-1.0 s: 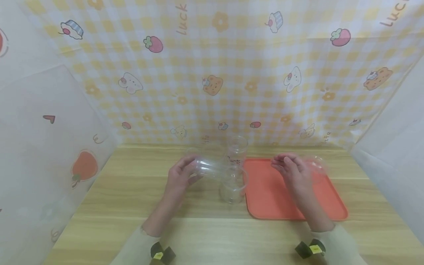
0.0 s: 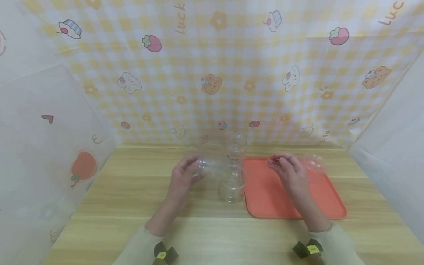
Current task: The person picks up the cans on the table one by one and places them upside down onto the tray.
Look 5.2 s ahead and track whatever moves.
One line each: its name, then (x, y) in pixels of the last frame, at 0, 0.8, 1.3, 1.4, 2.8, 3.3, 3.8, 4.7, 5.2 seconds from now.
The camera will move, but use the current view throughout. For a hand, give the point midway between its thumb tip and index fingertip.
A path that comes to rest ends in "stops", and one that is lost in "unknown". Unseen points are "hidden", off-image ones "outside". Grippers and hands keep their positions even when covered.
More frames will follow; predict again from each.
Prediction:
slim clear plastic can: (218, 169) (219, 168) (222, 167) (223, 167) (228, 167) (230, 167) (232, 166) (256, 158) (263, 157)
left hand: (198, 160) (199, 159) (203, 158) (203, 158) (208, 159) (210, 158) (211, 157) (232, 172) (236, 175)
right hand: (275, 159) (270, 160) (266, 159) (265, 159) (255, 160) (248, 162) (246, 165) (270, 155) (280, 154)

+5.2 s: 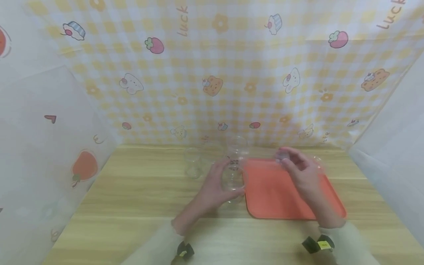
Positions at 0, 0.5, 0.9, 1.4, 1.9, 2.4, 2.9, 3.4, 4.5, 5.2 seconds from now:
slim clear plastic can: (263, 158) (270, 157) (273, 157) (277, 158) (282, 161) (285, 162) (289, 164) (294, 166) (307, 171) (314, 175)
right hand: (280, 155) (286, 155) (288, 156) (292, 157) (297, 158) (301, 160) (303, 162) (310, 163) (324, 167) (325, 169)

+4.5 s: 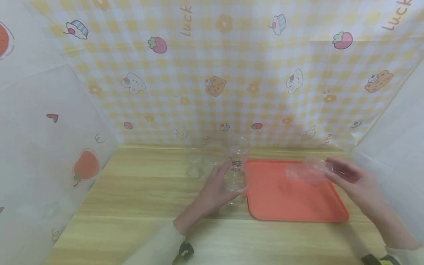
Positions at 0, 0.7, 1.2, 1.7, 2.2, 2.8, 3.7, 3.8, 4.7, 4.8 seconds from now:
slim clear plastic can: (310, 172) (317, 177) (324, 180) (330, 184) stops

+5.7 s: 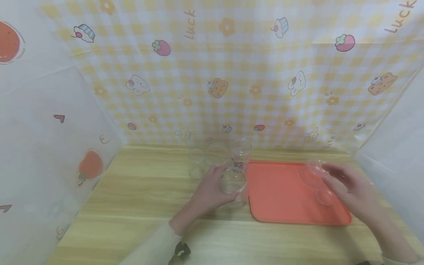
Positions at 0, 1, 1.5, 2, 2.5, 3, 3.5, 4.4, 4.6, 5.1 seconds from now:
wide clear plastic can: (234, 187) (232, 186) (234, 184) (238, 184) (242, 184) (242, 183) (244, 182) (247, 180) stops
left hand: (232, 181) (228, 179) (228, 177) (229, 177) (231, 177) (230, 176) (230, 175) (233, 172) stops
right hand: (323, 174) (314, 174) (311, 173) (314, 170) (312, 170) (309, 170) (305, 170) (298, 169) (298, 169) (295, 169)

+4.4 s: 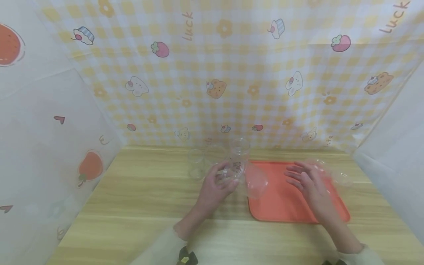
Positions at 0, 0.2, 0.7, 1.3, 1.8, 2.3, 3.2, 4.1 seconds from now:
wide clear plastic can: (245, 179) (246, 178) (248, 178) (248, 177) (249, 178) (250, 177) (256, 178) (261, 180)
left hand: (231, 172) (232, 172) (234, 170) (233, 169) (235, 170) (236, 172) (240, 173) (242, 173)
right hand: (296, 169) (295, 169) (293, 169) (288, 169) (285, 170) (281, 172) (279, 171) (272, 171)

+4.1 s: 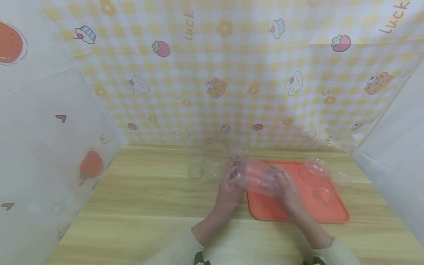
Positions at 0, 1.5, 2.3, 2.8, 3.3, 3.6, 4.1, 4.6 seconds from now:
wide clear plastic can: (260, 179) (270, 180) (274, 180) (278, 180) (281, 180) (282, 179) (285, 179) (286, 179)
left hand: (242, 172) (229, 181) (214, 182) (205, 178) (201, 174) (199, 172) (196, 166) (196, 161)
right hand: (271, 171) (282, 171) (286, 172) (289, 171) (293, 172) (294, 172) stops

